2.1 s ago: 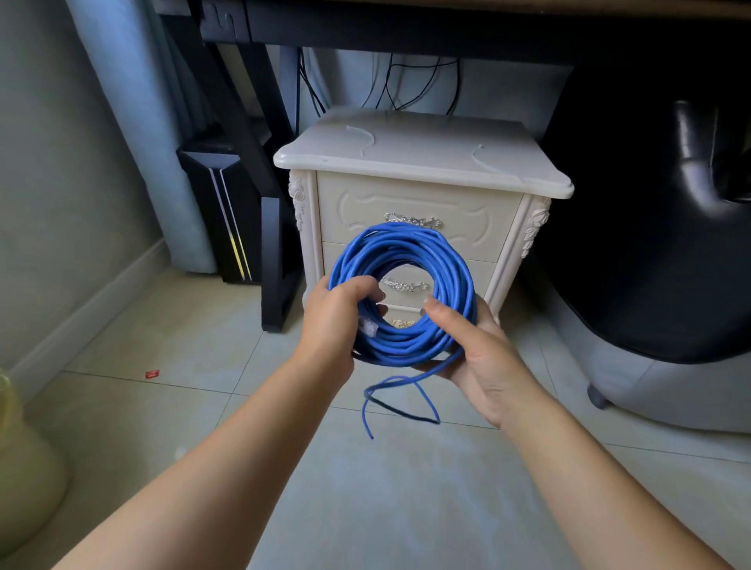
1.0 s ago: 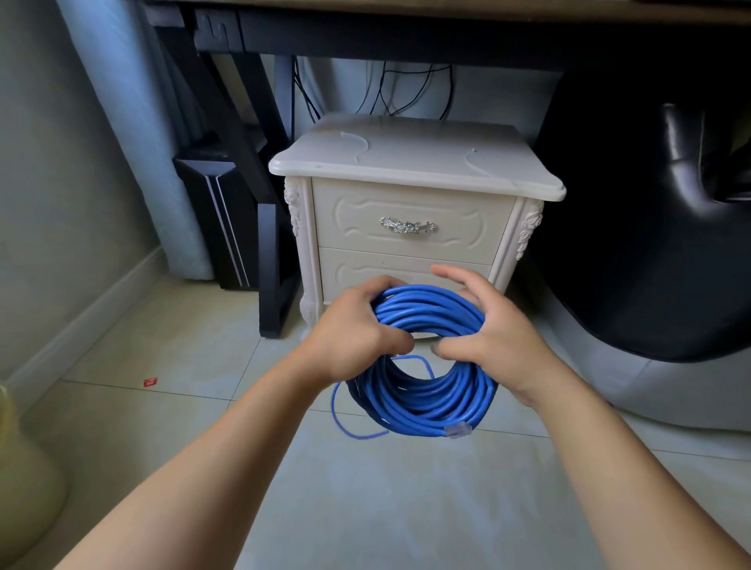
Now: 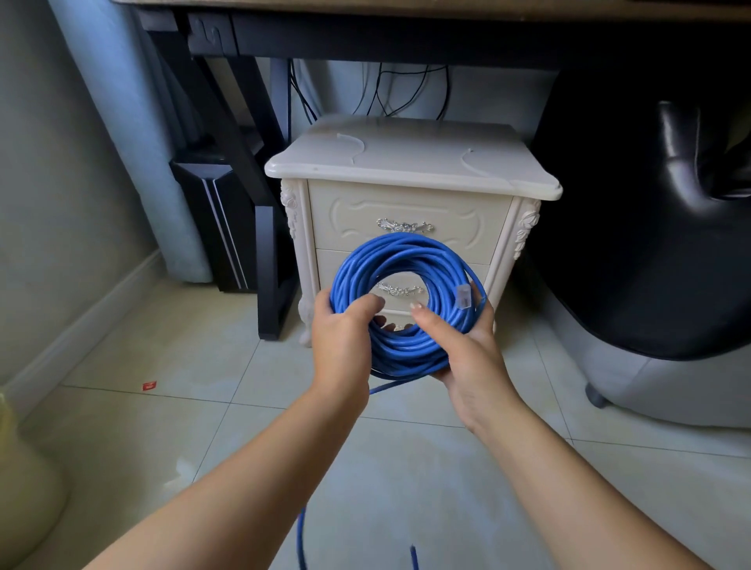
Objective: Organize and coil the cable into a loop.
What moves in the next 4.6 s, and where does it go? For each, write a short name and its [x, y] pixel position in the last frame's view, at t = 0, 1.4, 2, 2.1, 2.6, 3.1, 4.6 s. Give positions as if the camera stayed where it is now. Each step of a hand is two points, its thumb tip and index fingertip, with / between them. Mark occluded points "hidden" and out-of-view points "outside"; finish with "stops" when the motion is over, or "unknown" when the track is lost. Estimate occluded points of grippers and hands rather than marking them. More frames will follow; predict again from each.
blue network cable coil: [406, 306] [408, 321] [436, 317] [434, 321] [412, 367] [403, 311] [415, 352]
left hand: [378, 304]/[368, 293] [382, 319]/[372, 307] [423, 331]/[410, 295] [413, 308]/[412, 284] [407, 364]/[405, 332] [384, 309]/[375, 292] [403, 346]/[408, 300]
right hand: [412, 312]/[443, 279] [426, 306]/[435, 278] [453, 331]/[462, 296] [453, 329]/[459, 287] [427, 359]/[407, 303] [420, 305]/[442, 268] [417, 345]/[431, 292]

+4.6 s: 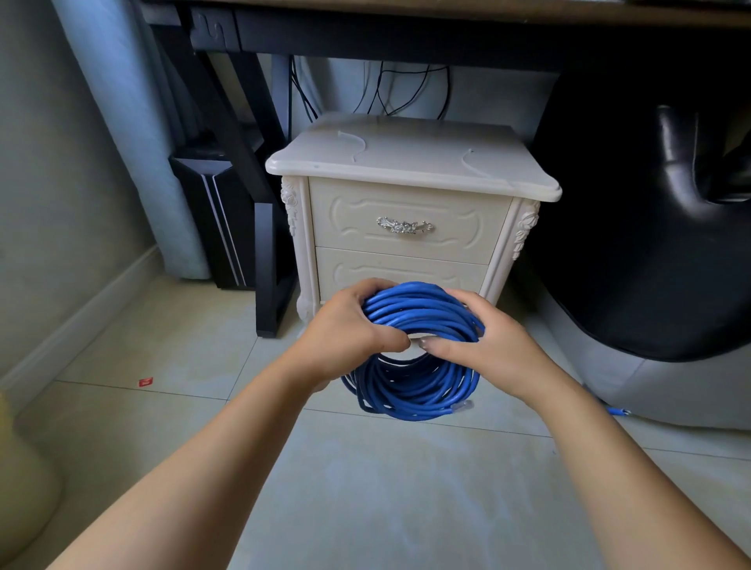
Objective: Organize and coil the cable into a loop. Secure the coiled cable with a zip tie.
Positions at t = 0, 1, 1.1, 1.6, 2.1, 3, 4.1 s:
blue network cable coil: [415, 350] [412, 392] [415, 395] [407, 356] [410, 347] [383, 287] [365, 293]
white zip tie: [464, 161] [464, 161] [464, 161] [464, 161] [464, 161] [464, 161] [443, 230]
left hand: [403, 344]/[409, 298] [407, 382]/[426, 309] [404, 383]/[423, 318] [391, 346]/[399, 316] [409, 339]/[403, 300] [365, 285]/[359, 273] [346, 292]/[341, 284]
right hand: [418, 343]/[432, 291] [417, 379]/[396, 335] [414, 379]/[396, 328] [415, 344]/[409, 277] [429, 338]/[404, 282] [463, 182]/[459, 174] [440, 231]/[420, 216]

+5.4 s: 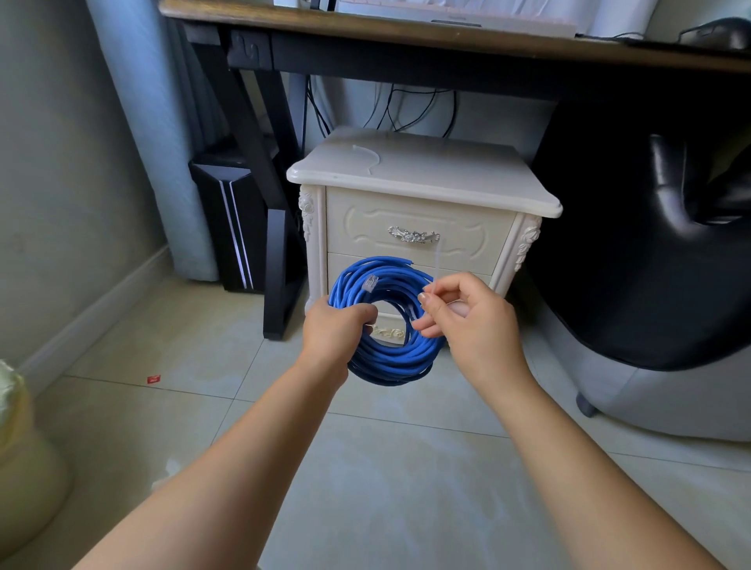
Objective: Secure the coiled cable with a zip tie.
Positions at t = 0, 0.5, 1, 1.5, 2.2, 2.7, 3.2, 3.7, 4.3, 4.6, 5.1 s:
blue network cable coil: [386, 320] [396, 320] [416, 320] [412, 318] [430, 317] [430, 325] [426, 318] [429, 317] [433, 317] [438, 316] [437, 329]
white zip tie: [438, 268] [408, 306] [430, 318] [421, 301] [456, 283] [441, 277] [436, 276] [426, 278] [431, 279] [439, 277] [438, 291]
left hand: [371, 319]/[366, 311] [389, 321]/[378, 308] [402, 333]/[397, 275] [399, 329]/[387, 258] [440, 324]/[416, 245] [418, 272]/[428, 262] [409, 270]/[415, 257] [412, 273]/[423, 260] [412, 273]/[425, 262] [455, 315]/[441, 272] [441, 318]/[431, 276]
right hand: [426, 295]/[426, 297] [412, 306]/[415, 305] [410, 311]/[411, 314] [430, 301]/[425, 295] [446, 284]/[437, 278] [435, 291]/[427, 286] [428, 290]/[427, 283] [426, 297]/[424, 290] [429, 294]/[429, 288] [436, 284]/[434, 283] [467, 266]/[455, 274]

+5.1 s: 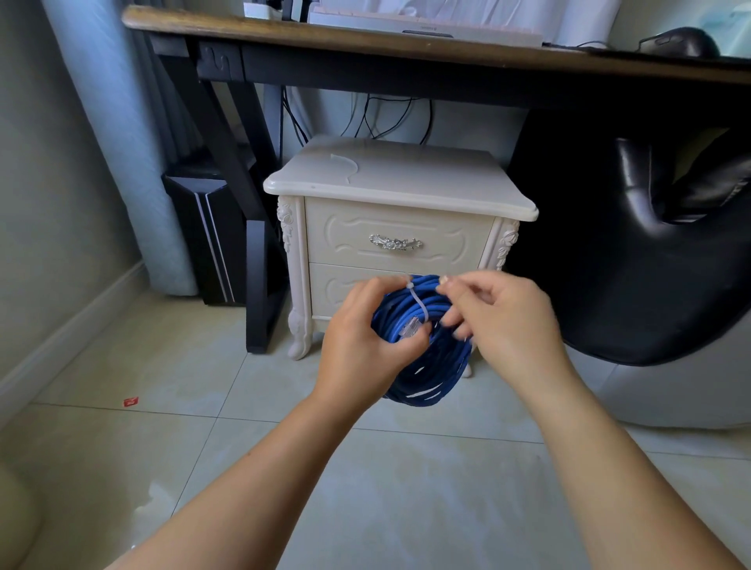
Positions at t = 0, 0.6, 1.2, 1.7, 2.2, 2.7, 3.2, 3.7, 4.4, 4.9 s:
blue network cable coil: [420, 340] [423, 352] [393, 308] [423, 328] [386, 336] [316, 289] [313, 289] [318, 292] [337, 309] [399, 339]
white zip tie: [419, 302] [427, 306] [346, 277] [394, 358] [382, 379] [341, 313] [334, 312] [340, 315] [367, 333] [438, 368]
white zip tie: [356, 165] [356, 165] [356, 165] [356, 165] [356, 165] [356, 165] [342, 167] [354, 154] [361, 271] [401, 324]
left hand: [423, 328]/[412, 287] [429, 331]/[424, 290] [364, 285]/[347, 270] [397, 335]/[371, 248] [370, 311]/[370, 278] [296, 283]/[283, 264] [296, 284]/[283, 263] [299, 286]/[286, 263] [324, 302]/[310, 287] [386, 335]/[376, 329]
right hand: [446, 276]/[435, 284] [431, 281]/[422, 275] [413, 313]/[419, 302] [435, 333]/[430, 277] [378, 310]/[374, 262] [355, 197]/[350, 173] [349, 190]/[340, 183] [345, 188]/[341, 186] [403, 206]/[401, 205] [410, 305]/[406, 307]

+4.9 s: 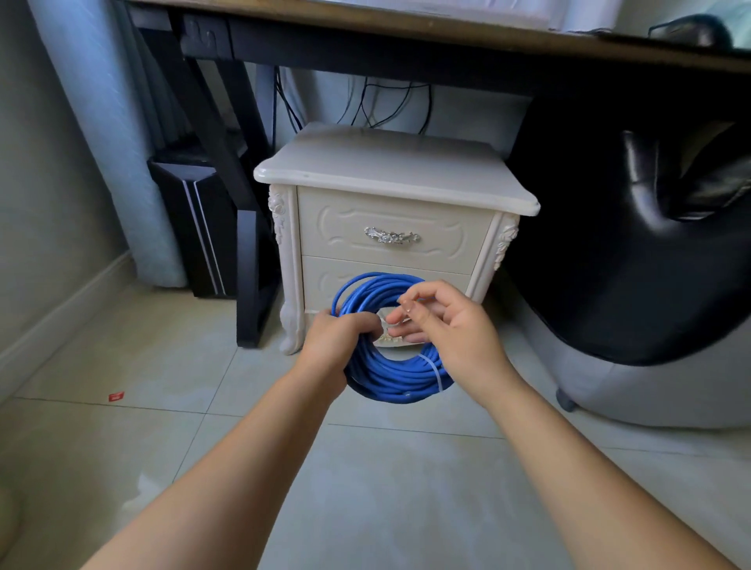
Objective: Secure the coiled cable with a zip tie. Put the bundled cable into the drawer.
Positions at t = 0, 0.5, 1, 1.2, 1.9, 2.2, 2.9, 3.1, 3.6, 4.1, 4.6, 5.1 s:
blue network cable coil: [394, 337] [410, 339] [412, 328] [402, 317] [404, 326] [404, 326] [402, 328] [402, 327] [411, 326] [417, 345] [398, 342] [337, 291]
white zip tie: [434, 369] [444, 391] [438, 366] [428, 364] hidden hidden hidden hidden hidden [426, 372] [416, 369] [367, 303]
white zip tie: [397, 322] [386, 322] [413, 321] [432, 299] [418, 291] [414, 289] [411, 289] [411, 289] [412, 290] [423, 312] [400, 301] [320, 265]
left hand: [381, 333]/[370, 327] [389, 341]/[395, 324] [401, 340]/[395, 274] [400, 334]/[377, 259] [388, 286]/[403, 270] [386, 290]/[402, 273] [384, 291]/[407, 275] [390, 292]/[409, 277] [427, 324]/[412, 288] [430, 333]/[422, 296] [413, 314]/[399, 287] [332, 269]/[312, 253]
right hand: [406, 302]/[402, 305] [403, 326]/[392, 326] [425, 308]/[416, 305] [433, 304]/[424, 299] [417, 307]/[409, 301] [415, 305]/[412, 301] [414, 306]/[408, 299] [415, 304]/[409, 298] [415, 293]/[415, 293] [420, 288]/[415, 285] [434, 265]/[417, 259] [399, 242]/[387, 225]

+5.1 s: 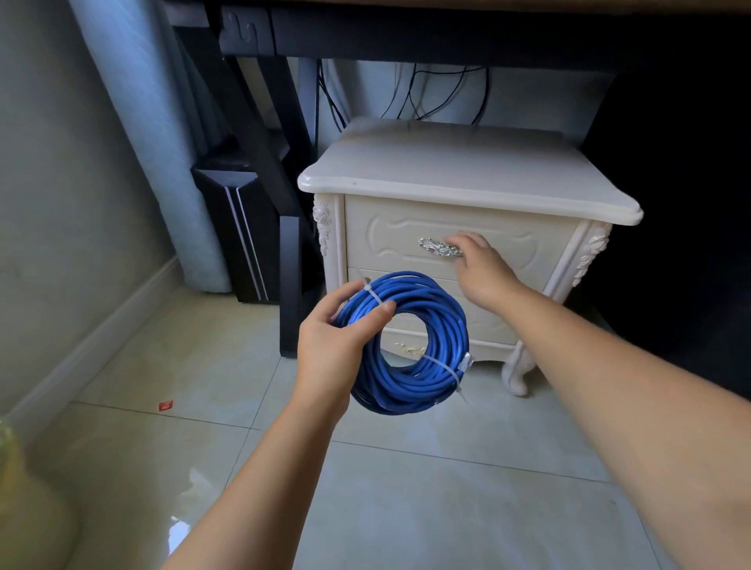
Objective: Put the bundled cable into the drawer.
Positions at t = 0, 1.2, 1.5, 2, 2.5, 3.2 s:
blue network cable coil: [402, 342] [479, 210] [464, 243] [467, 243] [467, 243] hidden
white zip tie: [445, 367] [553, 202] [521, 238] [514, 251] [514, 251] hidden
white zip tie: [374, 294] [397, 178] [405, 192] [417, 213] [429, 233] hidden
white drawer with silver handle: [446, 248] [452, 333] [452, 333] [452, 333] [454, 323] [450, 251]
left hand: [391, 303]/[366, 281] [435, 187]/[430, 196] [428, 238]/[425, 248] [445, 217]/[446, 219] [430, 314]/[420, 302] [425, 280]/[429, 236]
right hand: [462, 259]/[446, 237] [501, 201]/[485, 209] [490, 240]/[484, 241] [488, 224]/[484, 216] [487, 315]/[482, 305] [458, 280]/[469, 232]

